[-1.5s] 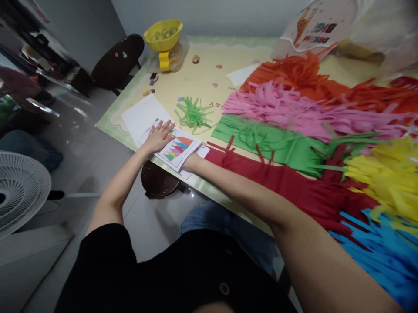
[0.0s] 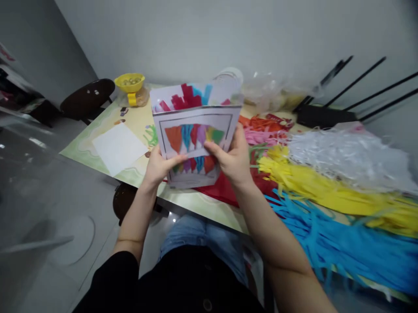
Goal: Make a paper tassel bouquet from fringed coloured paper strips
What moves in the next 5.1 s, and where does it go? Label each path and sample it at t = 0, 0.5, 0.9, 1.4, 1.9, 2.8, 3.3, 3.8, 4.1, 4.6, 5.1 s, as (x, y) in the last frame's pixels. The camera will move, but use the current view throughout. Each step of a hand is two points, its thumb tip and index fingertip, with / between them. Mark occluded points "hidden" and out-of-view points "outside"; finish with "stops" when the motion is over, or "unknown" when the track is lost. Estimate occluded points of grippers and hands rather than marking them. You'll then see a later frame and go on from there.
paper package with tassel garland picture: (194, 139) (223, 151) (235, 168) (238, 152) (247, 163) (228, 212) (226, 222) (227, 224) (228, 224) (234, 225) (236, 230)
left hand: (188, 155)/(177, 147) (217, 169)/(204, 156) (225, 175)/(214, 167) (233, 161)/(220, 151) (227, 145)/(211, 125) (215, 174)/(206, 171) (220, 183)/(214, 178) (224, 188)/(223, 188) (227, 186)/(230, 188) (234, 190)/(230, 191) (225, 200)/(230, 192)
right hand: (201, 145)/(211, 122) (229, 143)/(229, 128) (218, 161)/(236, 158) (247, 156)/(250, 144) (294, 145)/(305, 123) (255, 187)/(260, 180) (252, 197)/(250, 195) (250, 196)/(238, 193) (248, 193)/(237, 191) (255, 198)/(243, 196) (262, 203)/(243, 202)

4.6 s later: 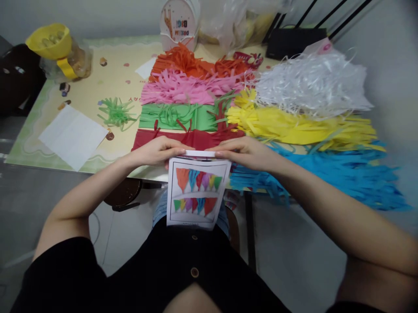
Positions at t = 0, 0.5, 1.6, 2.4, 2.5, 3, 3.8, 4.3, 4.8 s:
paper package with tassel garland picture: (197, 190) (199, 194) (199, 195) (197, 196) (193, 194) (175, 184) (116, 208) (122, 208) (123, 208)
white sticker sheet: (72, 137) (72, 137) (72, 137) (72, 137) (72, 137) (72, 137) (84, 155) stops
left hand: (189, 157)/(192, 158) (183, 170)/(190, 159) (183, 166)/(196, 161) (174, 168)/(185, 167) (179, 168)/(185, 165) (175, 162)/(179, 153) (117, 181)/(120, 179) (123, 180)/(125, 179) (122, 180)/(125, 179)
right hand: (212, 159)/(205, 159) (218, 162)/(205, 165) (220, 166)/(209, 168) (218, 173)/(203, 168) (214, 173)/(199, 166) (183, 161)/(174, 158) (127, 162)/(122, 158) (127, 151)/(122, 152) (128, 151)/(120, 152)

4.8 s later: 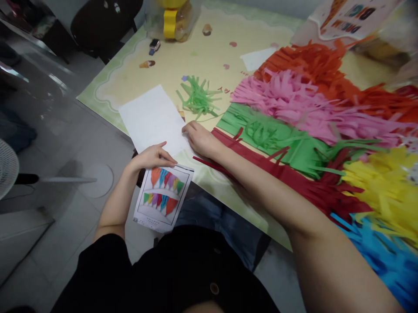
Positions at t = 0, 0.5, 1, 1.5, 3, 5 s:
paper package with tassel garland picture: (163, 195) (162, 195) (164, 191) (260, 242) (299, 273) outside
left hand: (174, 166)/(175, 165) (173, 165)/(174, 165) (172, 160)/(172, 157) (258, 196)/(271, 192) (330, 239)/(308, 223) outside
right hand: (190, 138)/(180, 134) (192, 141)/(180, 137) (205, 118)/(212, 101) (293, 208)/(333, 186) (333, 238)/(340, 220) outside

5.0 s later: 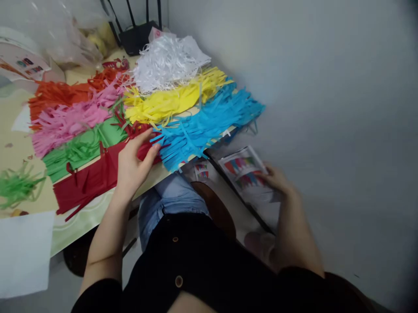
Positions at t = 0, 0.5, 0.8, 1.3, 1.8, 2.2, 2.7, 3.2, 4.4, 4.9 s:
white paper package with hang tab: hidden hidden hidden (177, 58) (170, 47) (161, 43) outside outside (83, 190) (100, 192)
left hand: (159, 145)/(154, 130) (121, 121)/(121, 119) (122, 64)/(127, 69) (141, 65)/(138, 67) (137, 50)/(140, 50) (134, 47)/(138, 44) (108, 59)/(97, 39) (45, 36)/(39, 17) (15, 195)/outside (85, 185)/(68, 172)
right hand: (248, 165)/(253, 169) (261, 92)/(258, 88) (148, 32)/(147, 23) (149, 84)/(147, 77) (148, 78)/(147, 72) (162, 19)/(156, 20) outside unknown

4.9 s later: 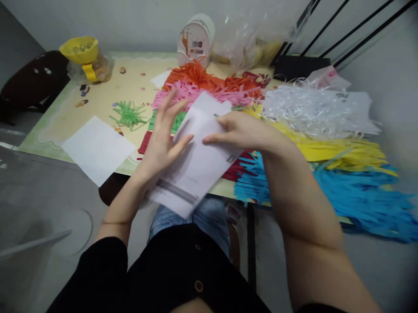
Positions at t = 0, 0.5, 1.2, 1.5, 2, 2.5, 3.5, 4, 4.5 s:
white paper package with hang tab: (195, 156) (199, 169) (216, 183) (197, 145) (193, 140) (192, 145) (197, 145) (199, 152) (198, 185)
left hand: (196, 143)/(191, 125) (196, 179)/(187, 148) (199, 193)/(200, 171) (175, 161)/(176, 154) (162, 129)/(165, 139) unknown
right hand: (199, 144)/(208, 144) (207, 158)/(208, 163) (210, 161)/(223, 166) (251, 126)/(253, 100) (215, 133)/(212, 138) (223, 128)/(220, 146) (230, 127)/(236, 130) (233, 131)/(238, 121) (229, 146)/(227, 138)

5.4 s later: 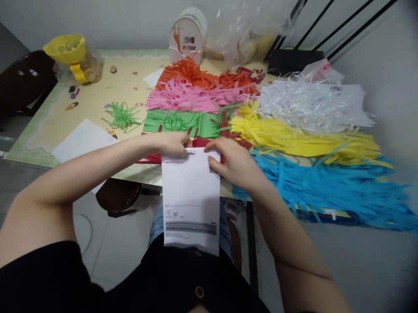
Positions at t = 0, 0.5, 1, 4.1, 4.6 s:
white paper package with hang tab: (191, 198) (195, 198) (198, 181) (159, 167) (160, 170)
left hand: (181, 159)/(185, 157) (189, 160)/(188, 155) (197, 146)/(190, 150) unknown
right hand: (209, 156)/(202, 152) (205, 151)/(200, 154) (272, 173)/(270, 151) (185, 153)/(185, 149) (186, 156)/(180, 151)

